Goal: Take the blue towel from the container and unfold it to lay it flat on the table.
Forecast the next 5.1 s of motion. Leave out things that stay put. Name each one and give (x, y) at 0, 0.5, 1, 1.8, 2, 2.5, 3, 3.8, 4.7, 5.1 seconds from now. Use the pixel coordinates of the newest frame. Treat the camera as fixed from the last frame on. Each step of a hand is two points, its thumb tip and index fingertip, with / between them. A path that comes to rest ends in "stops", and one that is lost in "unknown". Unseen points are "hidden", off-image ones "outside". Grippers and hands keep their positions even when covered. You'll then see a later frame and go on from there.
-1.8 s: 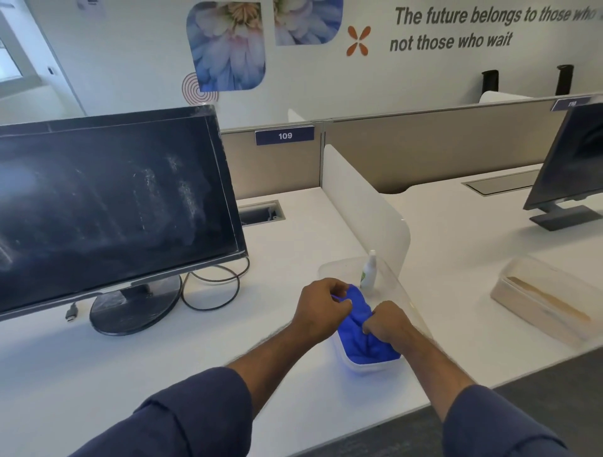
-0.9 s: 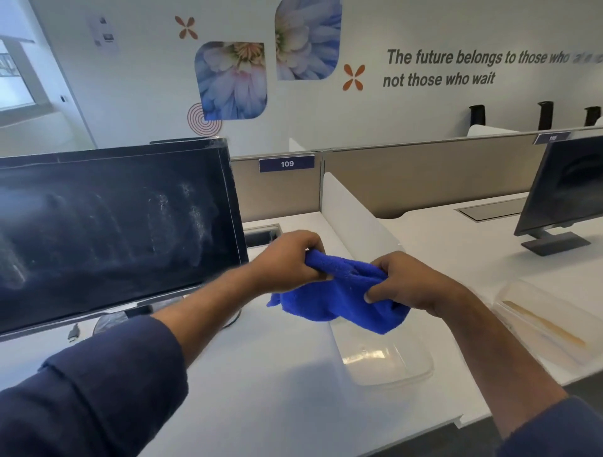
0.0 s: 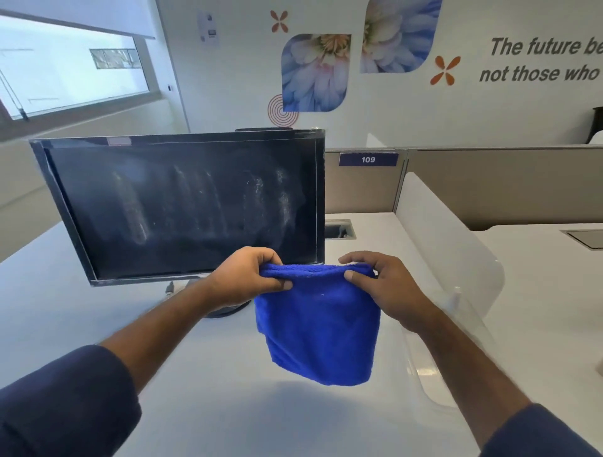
blue towel: (318, 322) (263, 297) (248, 303) (254, 337) (264, 328) (275, 355) (283, 378) (280, 376) (289, 373) (289, 373)
left hand: (292, 286)/(282, 280) (261, 258)/(267, 257) (256, 256)/(257, 261) (261, 275)/(264, 281) (243, 280)/(248, 286) (205, 293)/(213, 299) (238, 349)/(239, 325) (220, 391)/(219, 386) (237, 380)/(241, 346) (246, 378)/(239, 338)
right hand: (347, 268)/(338, 263) (303, 288)/(298, 266) (260, 274)/(262, 269) (252, 285)/(248, 289) (280, 293)/(269, 286) (352, 303)/(346, 304) (330, 346)/(334, 336) (360, 382)/(347, 379) (300, 390)/(320, 359) (312, 378)/(326, 346)

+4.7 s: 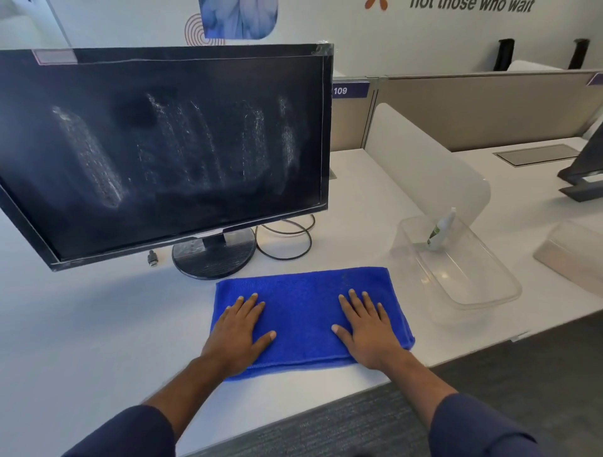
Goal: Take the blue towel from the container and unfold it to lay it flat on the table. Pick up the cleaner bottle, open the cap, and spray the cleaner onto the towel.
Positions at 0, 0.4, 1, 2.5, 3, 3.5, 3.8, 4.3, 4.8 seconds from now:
small white spray bottle: (440, 231) (440, 231) hidden (410, 238) (324, 296) (322, 302) (317, 311) (309, 297) (306, 285)
small clear bottle cap: (452, 212) (452, 212) (452, 212) (426, 214) (330, 265) (330, 272) (334, 271) (351, 247) (354, 233)
left hand: (273, 329)/(263, 298) (282, 325)/(259, 291) (284, 322)/(262, 292) (294, 303)/(279, 278) (335, 287)/(331, 274) (328, 291)/(333, 287) (326, 300)/(331, 295) (317, 284)/(320, 280) (312, 272)/(314, 267)
right hand: (334, 323)/(343, 293) (341, 311)/(345, 280) (424, 223)/(426, 216) (431, 211)/(429, 201) (327, 266)/(329, 264) (323, 276)/(331, 285) (333, 270)/(329, 272) (352, 244)/(344, 237) (354, 233)/(354, 228)

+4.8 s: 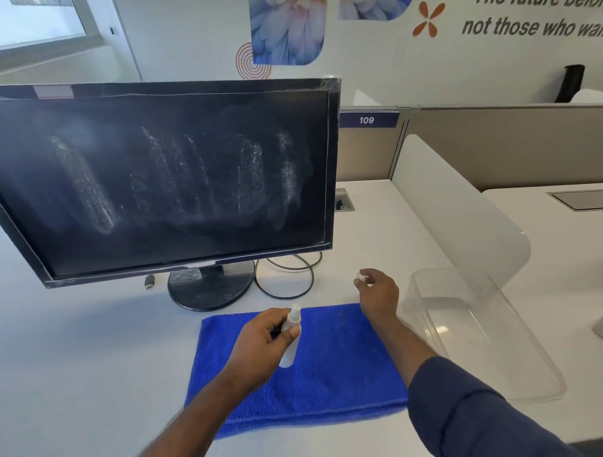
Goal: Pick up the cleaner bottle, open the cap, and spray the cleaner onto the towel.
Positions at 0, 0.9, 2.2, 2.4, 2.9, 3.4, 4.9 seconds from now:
small white spray bottle: (290, 337) (296, 322) (314, 368) (330, 369) (377, 355) (379, 365) (402, 383)
small clear bottle cap: (361, 278) hidden (381, 279) stops
left hand: (296, 326)/(299, 319) (303, 315)/(306, 307) (317, 346)/(320, 341) (308, 337)/(311, 328) (235, 374)/(218, 340) stops
right hand: (360, 279)/(362, 272) (386, 277)/(400, 259) (294, 380)/(308, 313) (310, 367)/(318, 315) (363, 363)/(368, 319) (368, 372)/(370, 329) (393, 389)/(398, 347)

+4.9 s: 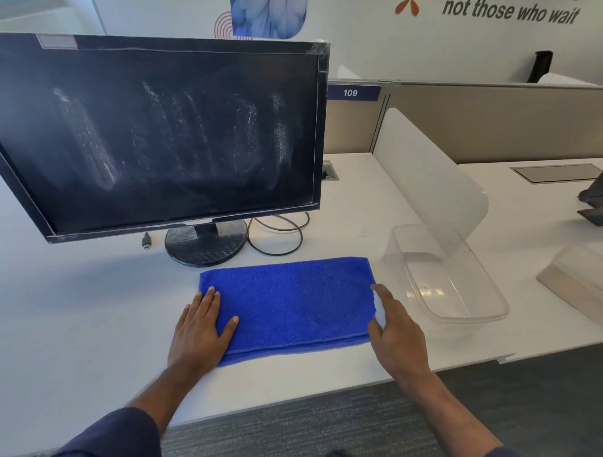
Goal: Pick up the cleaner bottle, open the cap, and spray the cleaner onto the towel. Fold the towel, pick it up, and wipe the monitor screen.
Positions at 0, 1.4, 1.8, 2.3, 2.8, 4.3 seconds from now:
small white spray bottle: (380, 311) (379, 286) (360, 258) (354, 224) (347, 214) (349, 214)
right hand: (372, 317)/(376, 283) (368, 291)/(385, 268) (353, 253)/(360, 257) (349, 221)/(355, 214) (344, 214)/(351, 211) (304, 350)/(304, 353)

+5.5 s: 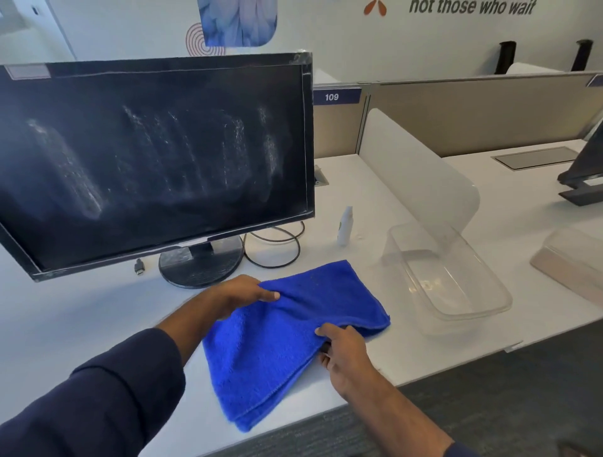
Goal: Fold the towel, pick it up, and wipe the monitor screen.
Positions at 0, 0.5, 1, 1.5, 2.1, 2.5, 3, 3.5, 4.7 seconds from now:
blue towel: (287, 330) (298, 297) (296, 265) (294, 264) (310, 281) (305, 298) (318, 288) (291, 230) (190, 132)
left hand: (279, 298)/(274, 302) (263, 253)/(261, 240) (247, 248)/(250, 228) (247, 260)/(239, 253) (276, 310)/(281, 302) (298, 343)/(306, 333) (293, 333)/(290, 319) (181, 274)/(177, 265) outside
right hand: (313, 335)/(323, 327) (347, 282)/(335, 269) (340, 253)/(336, 231) (340, 243)/(335, 240) (343, 290)/(340, 283) (362, 281)/(323, 284) (352, 265)/(324, 265) (315, 199)/(286, 203) (122, 125)/(133, 112)

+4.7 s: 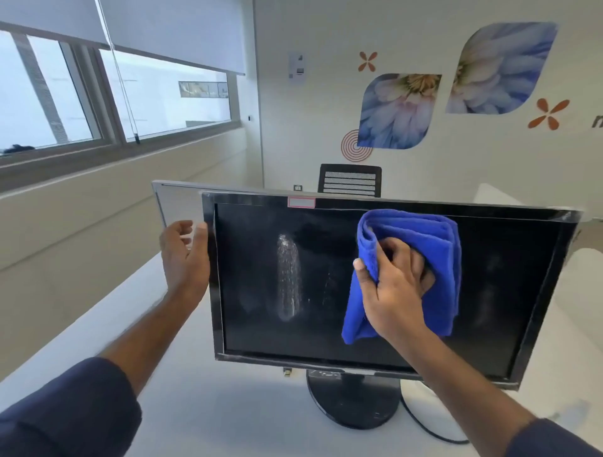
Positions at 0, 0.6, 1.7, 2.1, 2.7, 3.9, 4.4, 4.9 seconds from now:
blue towel: (407, 269) (384, 276) (329, 264) (319, 295) (296, 294) (263, 257) (288, 266) (270, 296)
left hand: (201, 224)/(195, 226) (203, 196)/(240, 201) (202, 201)/(239, 202) (202, 201)/(239, 203) (204, 199)/(239, 202) (203, 196)/(245, 214) (205, 197)/(243, 203) (202, 199)/(240, 204)
right hand: (359, 260)/(363, 242) (351, 265)/(360, 236) (302, 248)/(312, 220) (298, 295)/(277, 272) (271, 294)/(250, 279) (235, 246)/(229, 219) (266, 261)/(251, 236) (251, 304)/(229, 279)

